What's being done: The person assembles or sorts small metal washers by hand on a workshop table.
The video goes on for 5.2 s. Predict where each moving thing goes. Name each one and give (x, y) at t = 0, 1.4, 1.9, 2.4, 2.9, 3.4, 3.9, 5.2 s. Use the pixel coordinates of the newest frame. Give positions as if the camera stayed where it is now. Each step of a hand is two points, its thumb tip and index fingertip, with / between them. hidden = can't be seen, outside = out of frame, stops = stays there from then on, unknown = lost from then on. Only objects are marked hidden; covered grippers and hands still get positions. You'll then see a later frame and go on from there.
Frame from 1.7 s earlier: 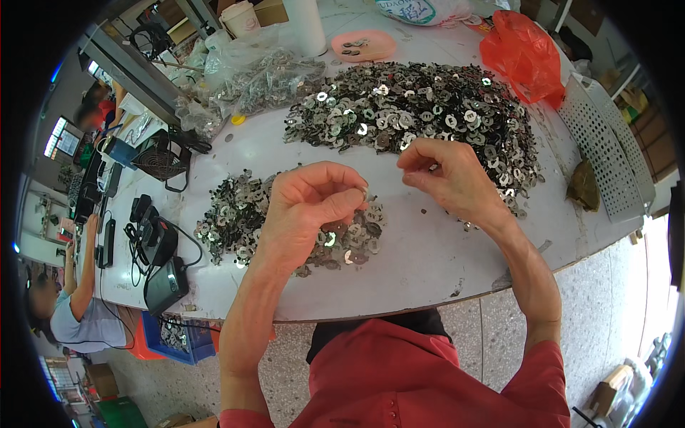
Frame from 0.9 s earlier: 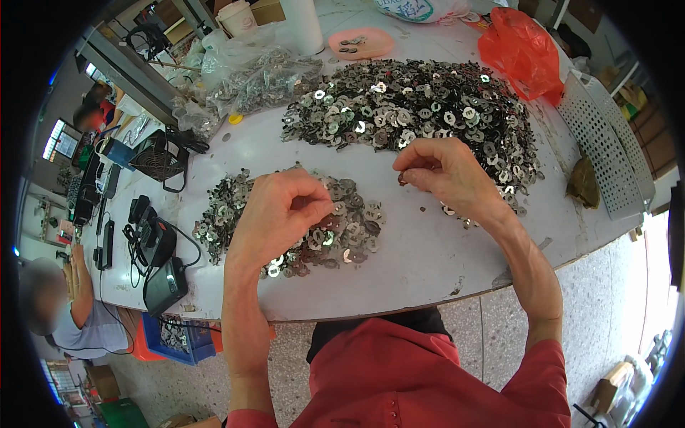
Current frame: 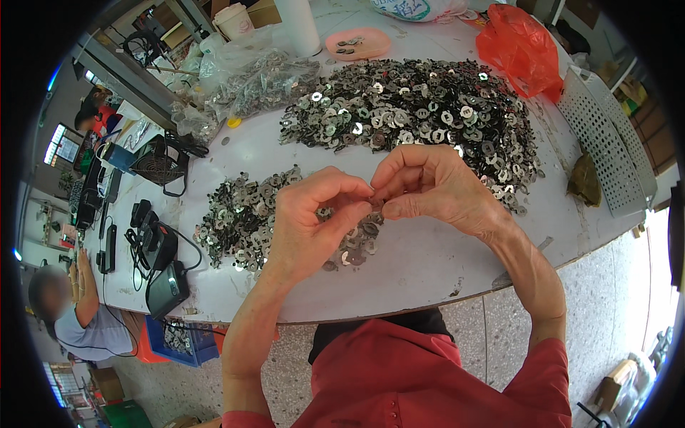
small slotted metal washer: hidden (398, 198) (384, 201) hidden hidden hidden hidden hidden
small slotted metal washer: hidden hidden hidden hidden hidden (400, 203) (383, 202) hidden
left hand: (363, 207)/(366, 194) (350, 206)/(356, 190) (370, 211)/(371, 200) (335, 195)/(336, 190) (289, 203)/(282, 204) (330, 199)/(328, 191) (371, 220)/(370, 207) (289, 208)/(283, 205)
right hand: (385, 212)/(379, 190) (397, 188)/(395, 187) (388, 194)/(379, 191) (411, 175)/(405, 166) (438, 190)/(439, 183) (403, 194)/(403, 194) (393, 201)/(386, 190) (449, 209)/(450, 201)

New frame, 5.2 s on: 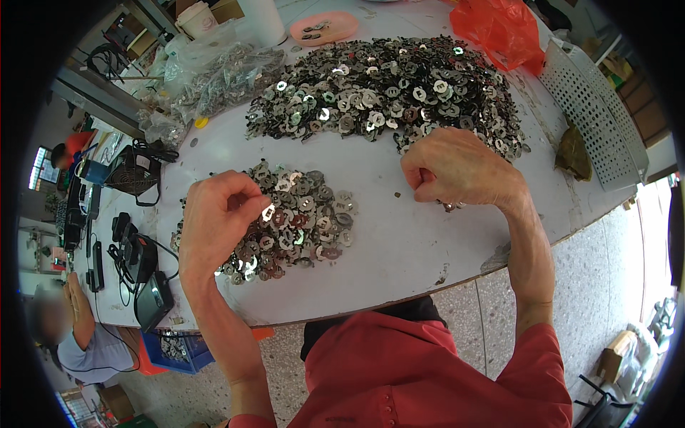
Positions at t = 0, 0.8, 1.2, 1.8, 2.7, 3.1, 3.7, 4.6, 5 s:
small slotted metal washer: hidden (396, 191) (391, 193) (350, 197) hidden hidden hidden hidden hidden
left hand: (259, 205)/(253, 203) (286, 190)/(281, 181) (302, 195)/(301, 187) (342, 202)/(340, 183) (281, 195)/(282, 187) (287, 188)/(285, 178) (371, 203)/(383, 189) (353, 188)/(347, 171) (351, 187)/(344, 165)
right hand: (428, 191)/(429, 182) (412, 184)/(411, 175) (398, 189)/(395, 183) (357, 209)/(360, 191) (404, 182)/(402, 170) (402, 182)/(399, 175) (371, 173)/(366, 170) (370, 185)/(355, 157) (366, 193)/(353, 165)

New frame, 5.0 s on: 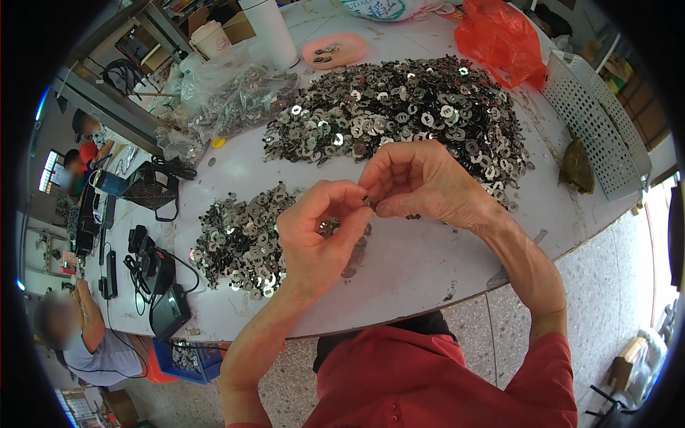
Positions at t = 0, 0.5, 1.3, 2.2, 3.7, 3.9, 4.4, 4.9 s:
small slotted metal washer: (413, 215) (413, 215) (407, 212) (371, 204) hidden hidden hidden hidden
left hand: (365, 211)/(359, 191) (355, 208)/(357, 191) (351, 222)/(355, 213) (357, 210)/(363, 200) (348, 224)/(352, 221) (351, 224)/(353, 219) (355, 225)/(357, 219) (358, 226)/(360, 220)
right hand: (379, 216)/(367, 191) (384, 208)/(370, 192) (414, 210)/(411, 202) (380, 205)/(370, 194) (433, 208)/(432, 199) (429, 210)/(429, 201) (439, 213)/(435, 205) (433, 209)/(434, 201)

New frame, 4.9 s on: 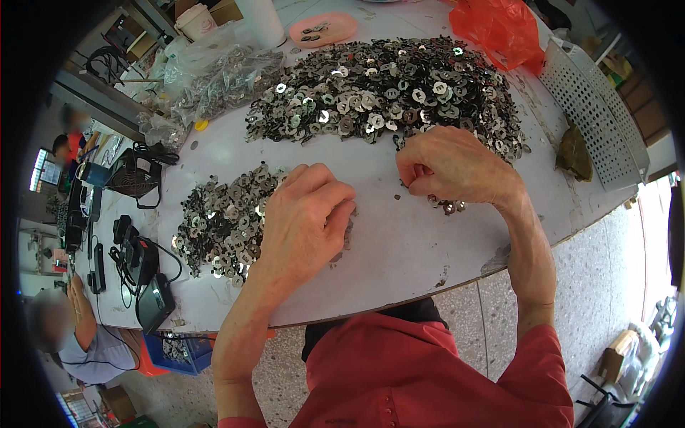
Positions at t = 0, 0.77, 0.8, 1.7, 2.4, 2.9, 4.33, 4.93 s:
small slotted metal washer: hidden (388, 188) (388, 188) (365, 196) (367, 179) (354, 169) hidden hidden
left hand: (344, 207)/(346, 200) (349, 206)/(350, 203) (349, 206)/(350, 203) (364, 209)/(359, 197) (328, 169)/(342, 182) (337, 180)/(344, 188) (326, 191)/(327, 199) (314, 197)/(304, 194)
right hand: (424, 190)/(425, 181) (399, 186)/(397, 175) (399, 188)/(397, 177) (376, 199)/(376, 193) (367, 172)/(376, 176) (369, 186)/(364, 159) (413, 185)/(405, 168) (405, 183)/(404, 173)

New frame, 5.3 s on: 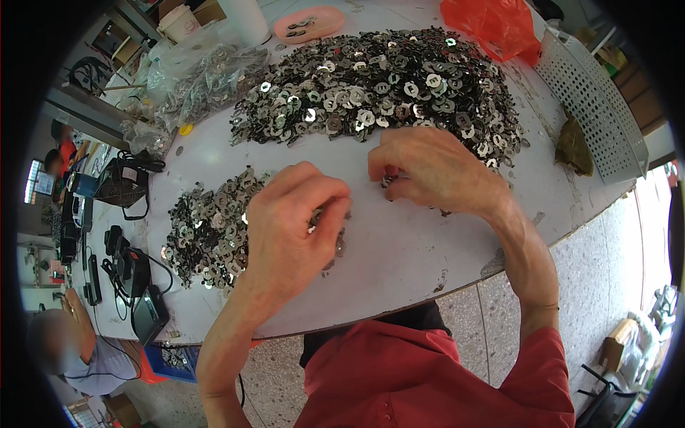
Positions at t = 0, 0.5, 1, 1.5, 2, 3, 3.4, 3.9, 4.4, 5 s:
small slotted metal washer: (387, 181) (381, 168) (366, 183) (361, 177) (360, 177) hidden hidden (363, 156) (341, 163) (331, 168)
left hand: (336, 200)/(336, 195) (362, 193)/(364, 177) (354, 193)/(350, 177) (346, 186)/(347, 174) (346, 185)/(350, 170) (359, 175)/(354, 161) (352, 172)/(349, 156) (351, 173)/(350, 158) (332, 179)/(329, 146) (320, 180)/(322, 152)
right hand: (396, 183)/(393, 177) (386, 167)/(387, 163) (369, 177)/(363, 169) (368, 170)/(355, 163) (362, 169)/(352, 162) (371, 153)/(370, 152) (371, 173)/(363, 146) (380, 173)/(368, 141) (363, 170)/(348, 148) (349, 171)/(348, 165)

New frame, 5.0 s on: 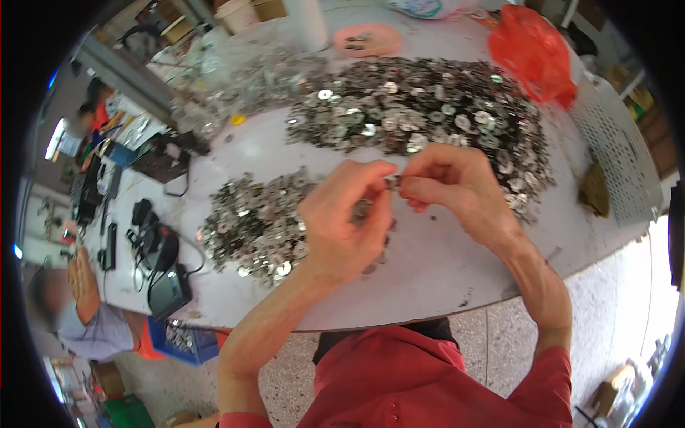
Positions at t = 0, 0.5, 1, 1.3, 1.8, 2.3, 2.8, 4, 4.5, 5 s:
small slotted metal washer: (393, 183) (414, 186) (418, 194) (421, 199) (428, 198) (416, 207) (403, 194) (414, 193) (419, 191) (403, 184)
left hand: (381, 193)/(390, 168) (395, 199)/(403, 165) (408, 223)/(401, 174) (401, 215)/(397, 175) (386, 202)/(392, 179) (395, 205)/(395, 178) (380, 196)/(384, 174) (404, 204)/(402, 192) (398, 201)/(402, 185) (375, 204)/(375, 194)
right hand: (409, 189)/(407, 183) (424, 187)/(429, 186) (420, 203)/(440, 201) (425, 194)/(447, 199) (428, 188)/(443, 188) (427, 207)/(416, 196) (411, 199)/(399, 186) (419, 198)/(416, 188) (423, 195)/(419, 189) (412, 186)/(404, 183)

